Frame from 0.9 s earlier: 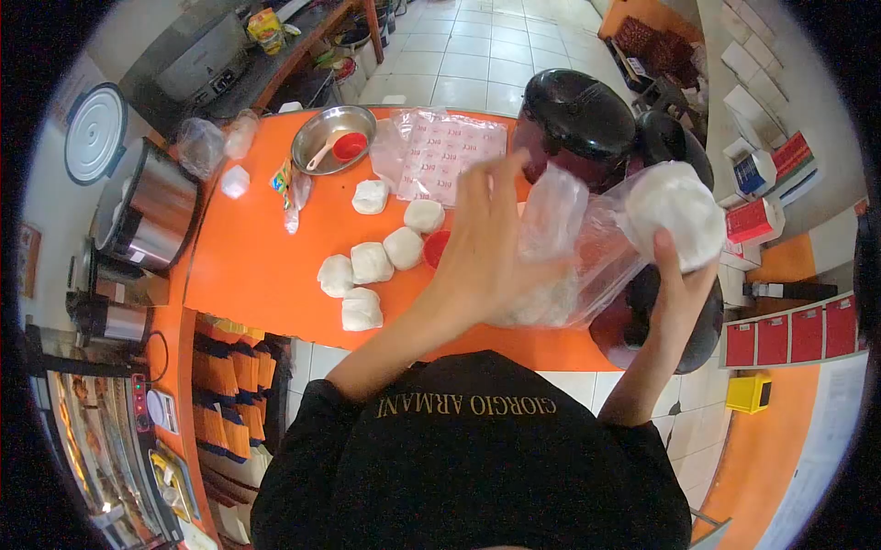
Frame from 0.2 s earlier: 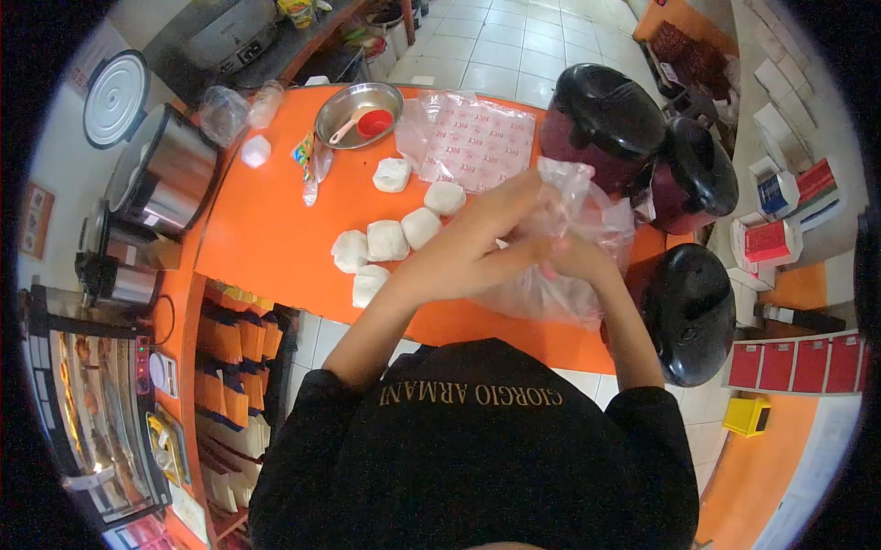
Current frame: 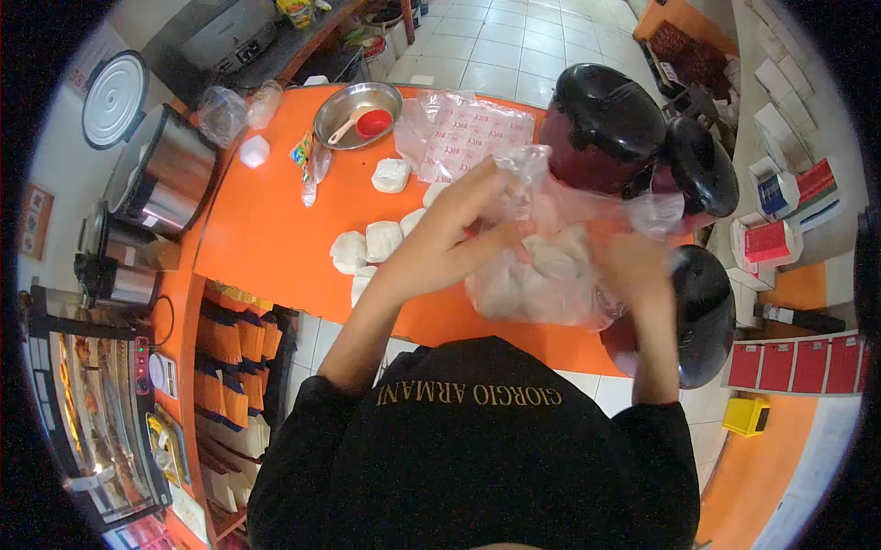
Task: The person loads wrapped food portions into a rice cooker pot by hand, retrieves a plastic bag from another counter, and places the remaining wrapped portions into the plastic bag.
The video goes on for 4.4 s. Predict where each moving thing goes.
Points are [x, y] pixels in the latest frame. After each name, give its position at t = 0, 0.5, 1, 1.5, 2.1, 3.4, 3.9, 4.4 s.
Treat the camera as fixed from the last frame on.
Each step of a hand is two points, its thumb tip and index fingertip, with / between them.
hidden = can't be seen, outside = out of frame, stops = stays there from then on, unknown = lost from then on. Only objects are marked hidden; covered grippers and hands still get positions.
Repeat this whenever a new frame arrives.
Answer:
clear plastic bag: [551, 247] [520, 259] [520, 259] [500, 284] [537, 246] [530, 256] [524, 257] [523, 244]
white wrapped rice portion: [362, 285] [375, 289] [405, 255] [544, 234] hidden hidden hidden hidden
white wrapped rice portion: [384, 241] [384, 241] [384, 241] [384, 241] [384, 241] [560, 161] hidden hidden
white wrapped rice portion: [413, 221] [413, 221] [413, 221] [413, 221] [413, 221] [413, 221] [420, 229] [407, 162]
left hand: [518, 230]/[521, 194] [388, 293]/[376, 259] [432, 282]/[391, 211] [455, 253]/[453, 219] [495, 200]/[510, 163] [521, 223]/[490, 162] [428, 218]/[422, 194] [437, 192]/[384, 141]
right hand: [601, 247]/[608, 243] [750, 377]/[729, 352] [495, 361]/[488, 280] [541, 255]/[576, 190] [571, 239]/[574, 216] [544, 173]/[570, 147] [521, 252]/[532, 227] [532, 203]/[529, 185]

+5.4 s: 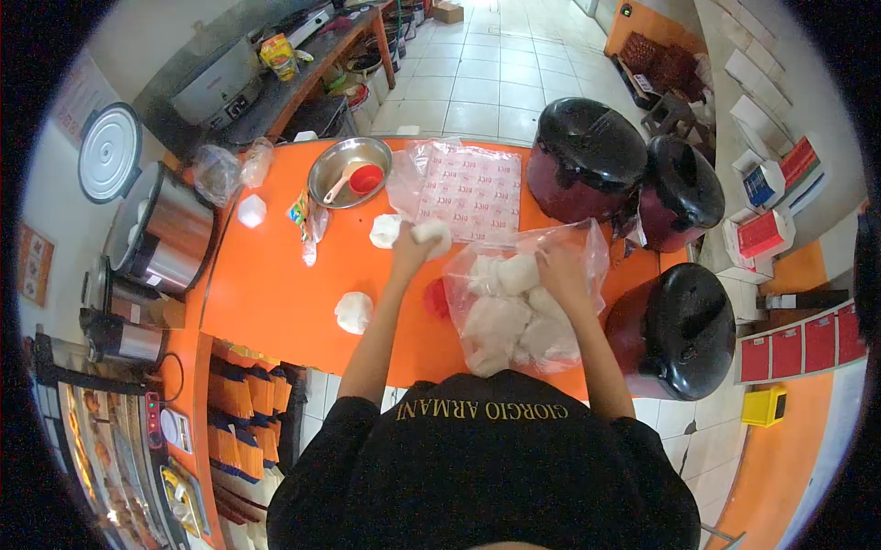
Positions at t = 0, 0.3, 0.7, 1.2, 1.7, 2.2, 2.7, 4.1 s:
clear plastic bag: [526, 298] [522, 301] [523, 300] [529, 297] [530, 299] [515, 286] [509, 293] [563, 281]
white wrapped rice portion: [432, 238] [512, 249] [527, 261] hidden hidden hidden hidden hidden
white wrapped rice portion: [354, 312] [354, 312] [359, 311] [456, 265] [540, 241] [533, 254] hidden hidden
left hand: [443, 235]/[418, 223] [476, 234]/[469, 208] [366, 305]/[337, 287] [455, 251]/[445, 239] [493, 291]/[476, 270] [432, 252]/[442, 241] [408, 228]/[387, 209] [498, 181]/[515, 176]
right hand: [533, 253]/[540, 243] [512, 249]/[522, 217] [528, 291]/[537, 272] [482, 293]/[491, 254] [536, 255]/[553, 225] [495, 285]/[498, 273] [523, 292]/[520, 285] [684, 188]/[671, 180]

